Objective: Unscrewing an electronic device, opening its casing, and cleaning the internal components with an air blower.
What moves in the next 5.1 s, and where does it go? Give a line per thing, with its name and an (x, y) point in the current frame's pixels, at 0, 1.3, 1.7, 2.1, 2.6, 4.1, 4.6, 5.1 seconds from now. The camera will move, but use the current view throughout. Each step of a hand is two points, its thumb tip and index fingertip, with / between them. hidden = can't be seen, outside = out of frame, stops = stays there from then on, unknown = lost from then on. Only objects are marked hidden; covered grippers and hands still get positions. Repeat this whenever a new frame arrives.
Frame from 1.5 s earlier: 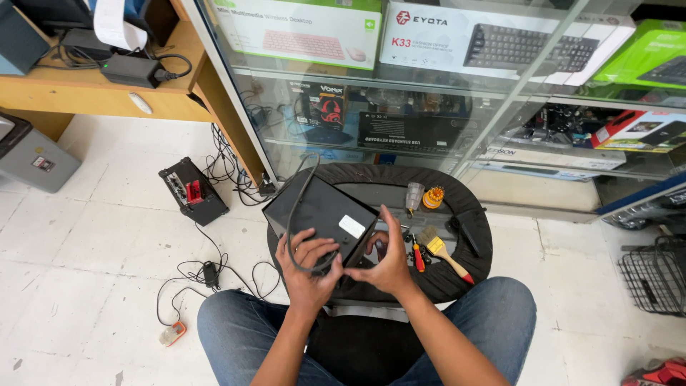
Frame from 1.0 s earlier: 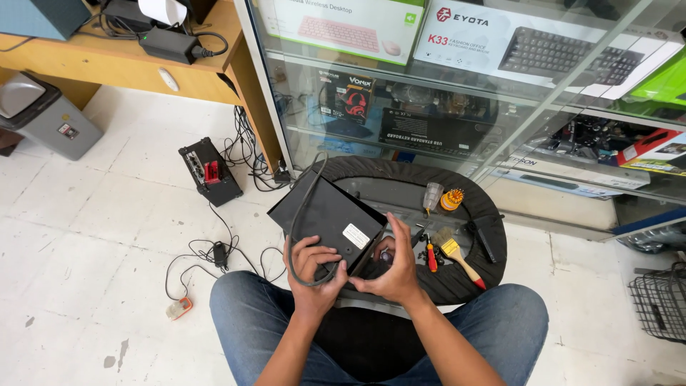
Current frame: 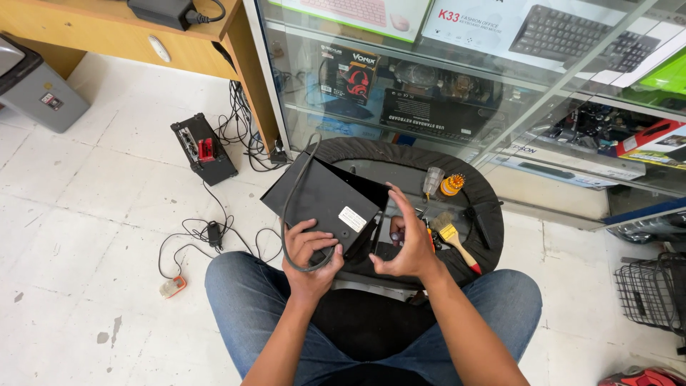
purple-handled screwdriver: (396, 235) (387, 221) (384, 207) (375, 203) (366, 217) (370, 204) (373, 204) (375, 209)
left hand: (340, 239)/(336, 243) (363, 236)/(350, 222) (362, 225)/(361, 217) (364, 225)/(359, 222) stops
right hand: (369, 258)/(391, 189) (402, 197)/(378, 200) (398, 176)/(380, 181) (390, 173)/(367, 180) (375, 187)/(371, 210) (362, 211)/(367, 193) (360, 211)/(370, 187) (365, 213)/(370, 202)

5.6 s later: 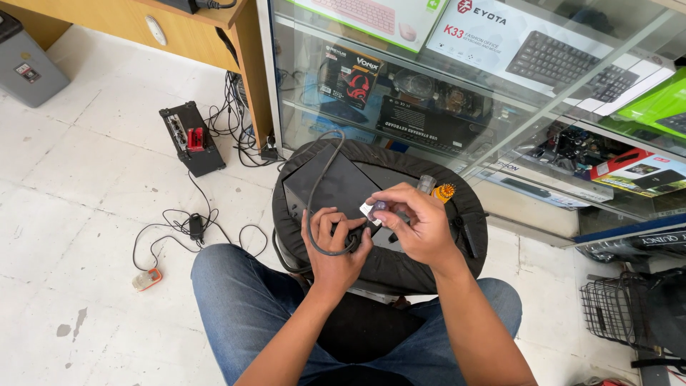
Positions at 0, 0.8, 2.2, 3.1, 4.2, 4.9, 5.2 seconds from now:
purple-handled screwdriver: (379, 207) (382, 205) (393, 195) (400, 206) (387, 212) (387, 214) (386, 219)
left hand: (365, 228)/(361, 222) (366, 228)/(364, 221) (376, 226)/(373, 211) (354, 240)/(359, 223) (359, 236)/(357, 224) stops
right hand: (373, 213)/(372, 197) (373, 211)/(381, 197) (388, 199)/(389, 181) (390, 209)/(397, 193) (381, 216)/(387, 203) (368, 214)/(374, 207) (369, 218)/(367, 212)

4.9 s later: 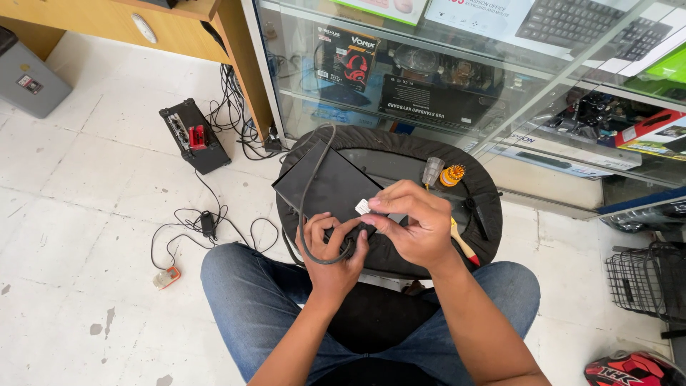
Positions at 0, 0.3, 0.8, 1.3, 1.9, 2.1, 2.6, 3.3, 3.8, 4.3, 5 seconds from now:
purple-handled screwdriver: (384, 212) (382, 218) (376, 220) (377, 218) (379, 215) (381, 207) (384, 201) stops
left hand: (360, 230)/(357, 222) (362, 230)/(358, 223) (361, 230)/(356, 223) (363, 229)/(358, 222) (361, 230)/(357, 222) (364, 227)/(361, 218) (371, 222)/(367, 212) (373, 220)/(368, 209) (372, 221)/(368, 211) (367, 224)/(366, 212) (364, 224)/(365, 213)
right hand: (363, 214)/(369, 206) (365, 218)/(361, 213) (361, 223)/(363, 211) (366, 219)/(355, 211) (363, 214)/(361, 204) (365, 210)/(372, 196) (379, 204)/(374, 191) (377, 199)/(382, 188) (380, 201)/(387, 187) (379, 205)/(382, 191) (375, 201)/(387, 189)

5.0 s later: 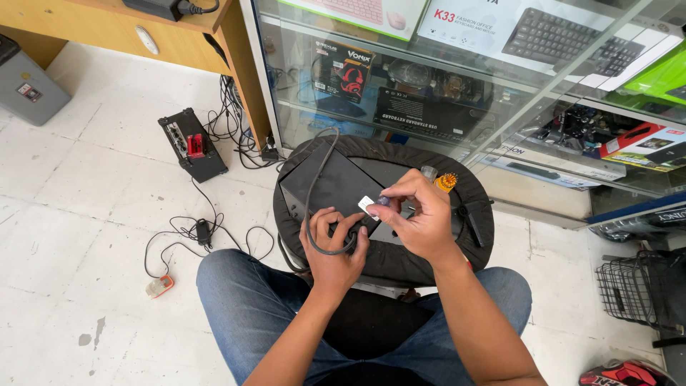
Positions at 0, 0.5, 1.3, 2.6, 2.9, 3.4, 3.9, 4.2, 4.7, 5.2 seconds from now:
black metal electronic device with power cord: (331, 193) (331, 193) (342, 190) (322, 189) (314, 184) (314, 187) (313, 196) (302, 203) (311, 203) (297, 215)
purple-handled screwdriver: (384, 202) (383, 204) (391, 235) (360, 214) (357, 198) (365, 185) (362, 221) (338, 253) (336, 265) (334, 277)
left hand: (360, 227)/(361, 217) (360, 229)/(361, 218) (365, 223)/(367, 212) (327, 195)/(322, 187) (316, 182)/(310, 173) (309, 177)/(305, 168) (314, 207)/(309, 196) (288, 223)/(276, 201) (295, 218)/(278, 188) (263, 245)/(244, 216)
right hand: (370, 203)/(382, 192) (370, 209)/(380, 197) (357, 244)/(409, 196) (326, 235)/(374, 170) (326, 222)/(365, 152) (343, 211)/(363, 141) (337, 239)/(368, 169) (307, 265)/(359, 199) (306, 263)/(368, 214) (315, 273)/(353, 225)

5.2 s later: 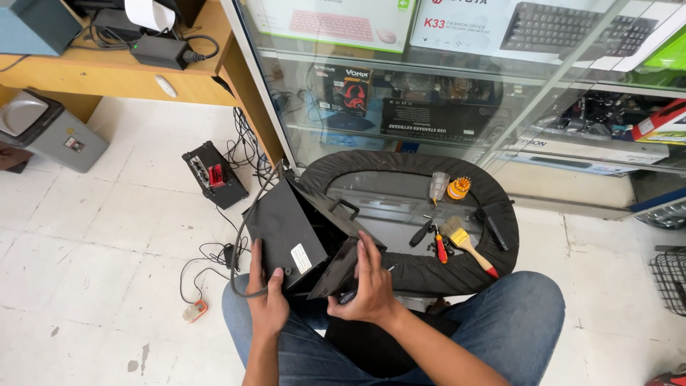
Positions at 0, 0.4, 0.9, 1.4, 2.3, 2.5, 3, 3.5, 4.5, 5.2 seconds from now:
black metal electronic device with power cord: (305, 238) (309, 237) (309, 221) (325, 206) (327, 203) (320, 209) (315, 234) (338, 210) (307, 206) (268, 204)
left hand: (275, 270)/(257, 243) (273, 271)/(256, 246) (275, 237)/(264, 219) (293, 196)/(285, 186) (296, 190)/(290, 181) (289, 205)/(283, 190) (256, 253)/(260, 222) (309, 207)/(305, 186) (249, 215)/(251, 199) (212, 212)/(211, 191)
right hand: (328, 293)/(360, 243) (338, 285)/(352, 232) (353, 258)/(345, 187) (357, 231)/(368, 168) (369, 224)/(377, 169) (334, 256)/(360, 194) (299, 301)/(325, 253) (350, 258)/(391, 200) (333, 224)/(321, 151) (299, 244)/(297, 154)

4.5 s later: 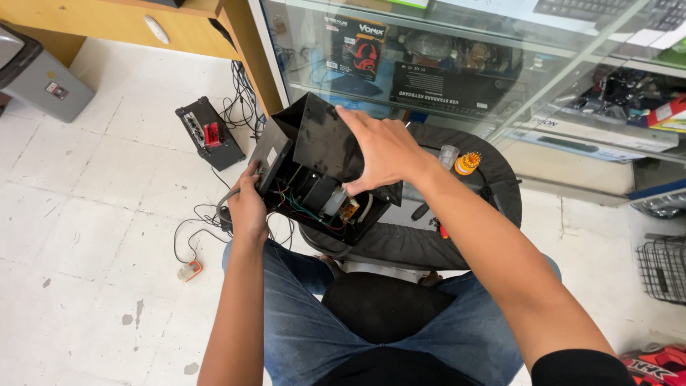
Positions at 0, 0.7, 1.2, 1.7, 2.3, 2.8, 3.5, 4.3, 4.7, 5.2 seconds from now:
black metal electronic device with power cord: (318, 169) (280, 164) (251, 93) (291, 50) (367, 186) (357, 185) (348, 203) (348, 210) (345, 219) (344, 197)
purple-handled screwdriver: hidden hidden hidden hidden hidden (409, 138) (397, 138) (396, 142) (396, 165) (395, 134)
left hand: (255, 175)/(257, 159) (220, 168)/(217, 146) (160, 94)/(157, 56) (161, 56)/(194, 42) (307, 195)/(313, 188) (295, 207)/(306, 222) (305, 236)/(288, 205) (307, 250)/(288, 221) (308, 255)/(289, 226) (305, 230)/(288, 199)
right hand: (346, 190)/(337, 109) (312, 208)/(315, 109) (300, 147)/(318, 11) (355, 110)/outside (383, 202)/(365, 131) (364, 207)/(346, 145) (356, 215)/(336, 158) (360, 225)/(334, 163) (361, 240)/(332, 178) (352, 210)/(341, 158)

